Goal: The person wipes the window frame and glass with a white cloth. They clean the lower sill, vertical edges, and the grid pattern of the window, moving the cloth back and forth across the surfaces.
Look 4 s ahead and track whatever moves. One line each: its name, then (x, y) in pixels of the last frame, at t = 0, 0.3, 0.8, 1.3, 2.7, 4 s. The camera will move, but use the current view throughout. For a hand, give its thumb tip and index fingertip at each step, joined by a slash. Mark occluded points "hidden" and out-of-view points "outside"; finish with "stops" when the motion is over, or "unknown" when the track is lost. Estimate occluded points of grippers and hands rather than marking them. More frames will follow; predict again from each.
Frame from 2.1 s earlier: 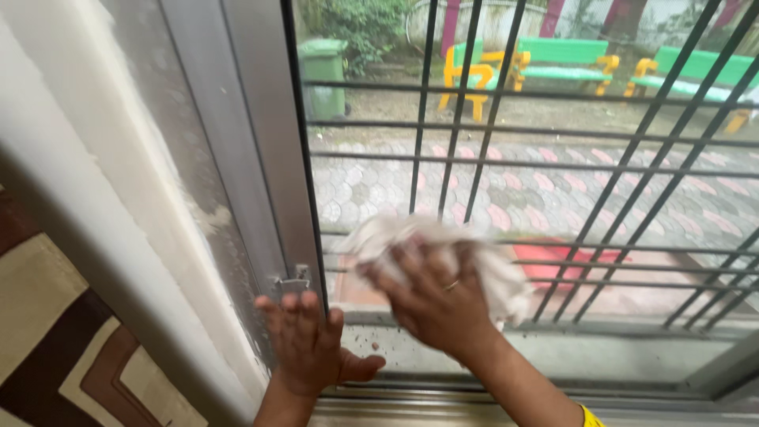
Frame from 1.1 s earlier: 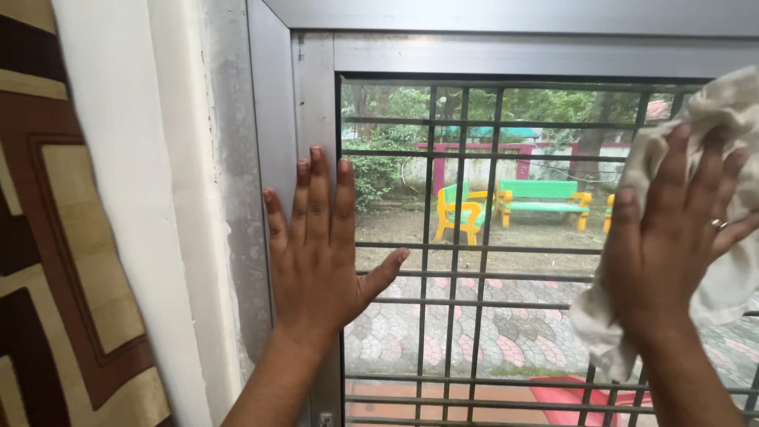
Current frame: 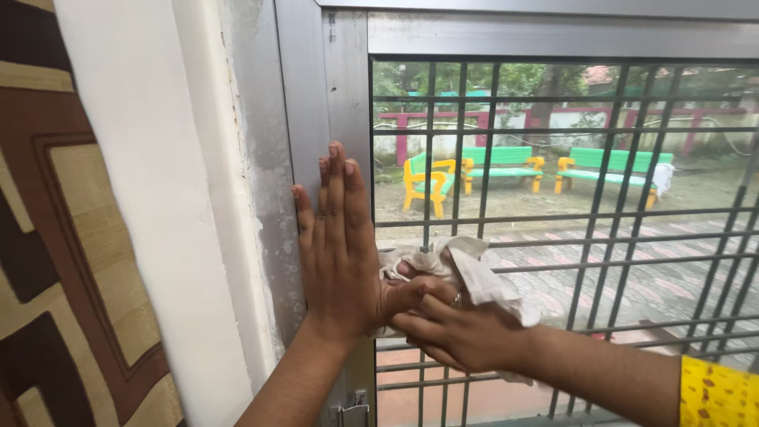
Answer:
white cleaning cloth: (460, 285) (453, 164) (610, 127) outside (662, 215) (717, 278)
left hand: (435, 284)/(349, 170) (438, 279)/(352, 170) (453, 270)/(369, 163) (636, 278)/(586, 170) (470, 328)/(414, 233) (426, 423)/(391, 371)
right hand: (413, 343)/(386, 311) (402, 219)/(376, 169) (551, 156)/(540, 95) (757, 120)/outside (604, 201)/(635, 161) (664, 271)/(690, 223)

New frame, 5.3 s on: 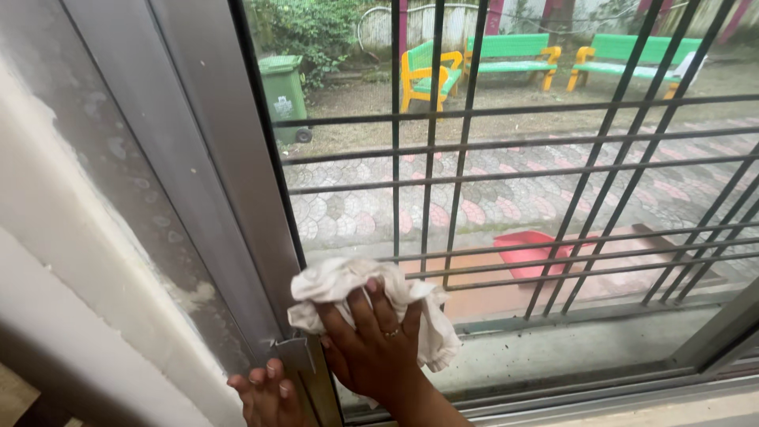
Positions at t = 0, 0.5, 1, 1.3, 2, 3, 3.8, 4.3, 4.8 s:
white cleaning cloth: (372, 308) (440, 349) (583, 326) (425, 348) (579, 336) (536, 331) (521, 353) (425, 360) (535, 318)
left hand: (291, 400)/(283, 383) outside/(336, 370) (366, 387)/(320, 354) (368, 405)/(314, 364) (368, 392)/(317, 351) (366, 387)/(318, 349) (363, 389)/(315, 350) stops
right hand: (332, 343)/(332, 305) (410, 353)/(414, 330) (559, 314)/(616, 296) (394, 359)/(390, 329) (548, 334)/(613, 317) (482, 331)/(517, 298) (475, 352)/(518, 327) (390, 379)/(392, 353) (485, 333)/(527, 307)

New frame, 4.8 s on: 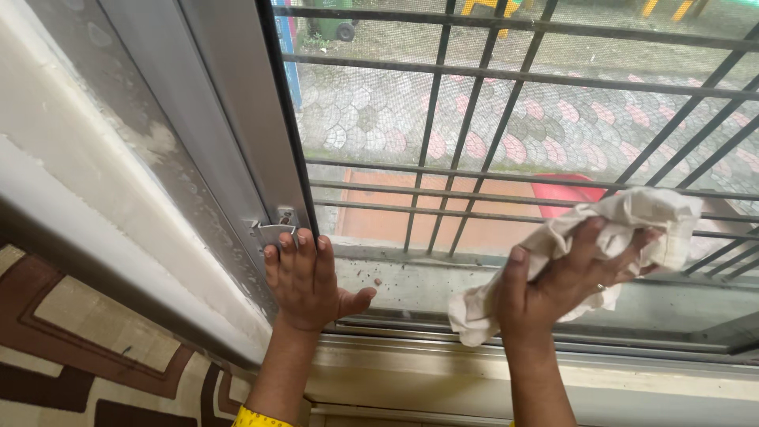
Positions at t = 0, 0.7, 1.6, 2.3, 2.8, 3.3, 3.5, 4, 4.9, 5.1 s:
white cleaning cloth: (584, 253) (468, 239) (637, 264) (682, 277) (506, 271) (712, 266) (706, 255) outside (592, 256) (428, 237)
left hand: (369, 286)/(319, 238) (365, 300)/(317, 236) (367, 311)/(319, 243) (370, 310)/(322, 244) (370, 307)/(321, 244) (368, 298)/(317, 242) (370, 285)/(313, 232) (412, 275)/(351, 229) (415, 312)/(360, 240) (379, 346)/(319, 273)
right hand: (516, 259)/(579, 238) (403, 249)/(422, 211) (583, 252)/(667, 230) (628, 255)/(740, 260) (451, 284)/(464, 254) (636, 262)/(728, 232) (630, 263)/(710, 219) (710, 227)/outside (554, 237)/(640, 226) (387, 245)/(416, 210)

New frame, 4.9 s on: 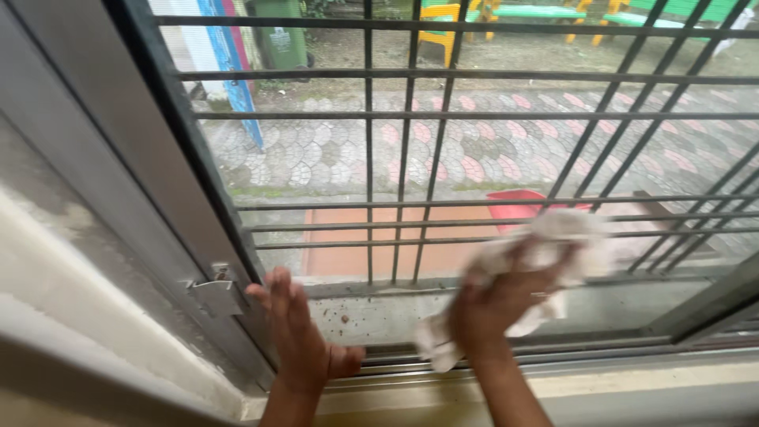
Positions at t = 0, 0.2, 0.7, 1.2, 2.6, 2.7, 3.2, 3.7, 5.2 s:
white cleaning cloth: (522, 279) (369, 275) (394, 318) (546, 311) (542, 316) (548, 318) (546, 305) (537, 316) (428, 331)
left hand: (361, 354)/(297, 287) (323, 396)/(253, 328) (329, 361)/(275, 309) (330, 344)/(297, 302) (331, 343)/(300, 300) (331, 344)/(300, 300) (331, 341)/(302, 298) (333, 343)/(302, 298) (336, 353)/(308, 297)
right hand: (486, 263)/(560, 246) (330, 286)/(351, 250) (358, 335)/(352, 307) (525, 301)/(591, 287) (542, 315)/(543, 286) (545, 315)/(542, 289) (539, 301)/(557, 274) (540, 304)/(555, 283) (378, 326)/(376, 294)

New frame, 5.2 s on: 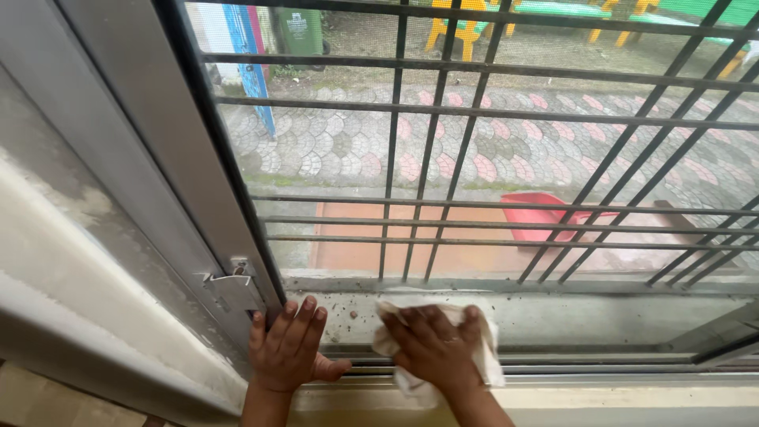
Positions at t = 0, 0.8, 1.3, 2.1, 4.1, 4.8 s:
white cleaning cloth: (441, 346) (418, 260) (344, 363) (572, 335) (712, 85) (257, 132)
left hand: (347, 364)/(321, 306) (320, 397)/(279, 326) (297, 409)/(247, 348) (339, 359)/(318, 321) (268, 165)/(122, 24) (137, 144)/outside
right hand: (389, 338)/(389, 306) (365, 245)/(386, 196) (307, 366)/(292, 340) (579, 311)/(652, 301) outside (162, 115)/outside

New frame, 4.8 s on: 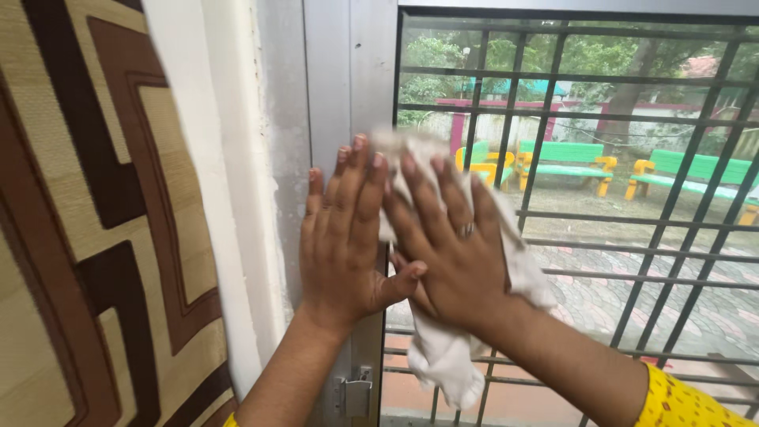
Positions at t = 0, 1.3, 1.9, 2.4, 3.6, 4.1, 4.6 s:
white cleaning cloth: (460, 261) (493, 172) outside outside hidden (607, 246) (438, 317)
left hand: (429, 264)/(377, 158) (423, 271)/(377, 174) (439, 251)/(396, 158) (442, 243)/(400, 152) (450, 244)/(404, 156) (450, 256)/(400, 165) (438, 272)/(380, 164)
right hand: (396, 250)/(394, 186) (427, 145)/(415, 71) (700, 125)/(698, 43) outside unknown

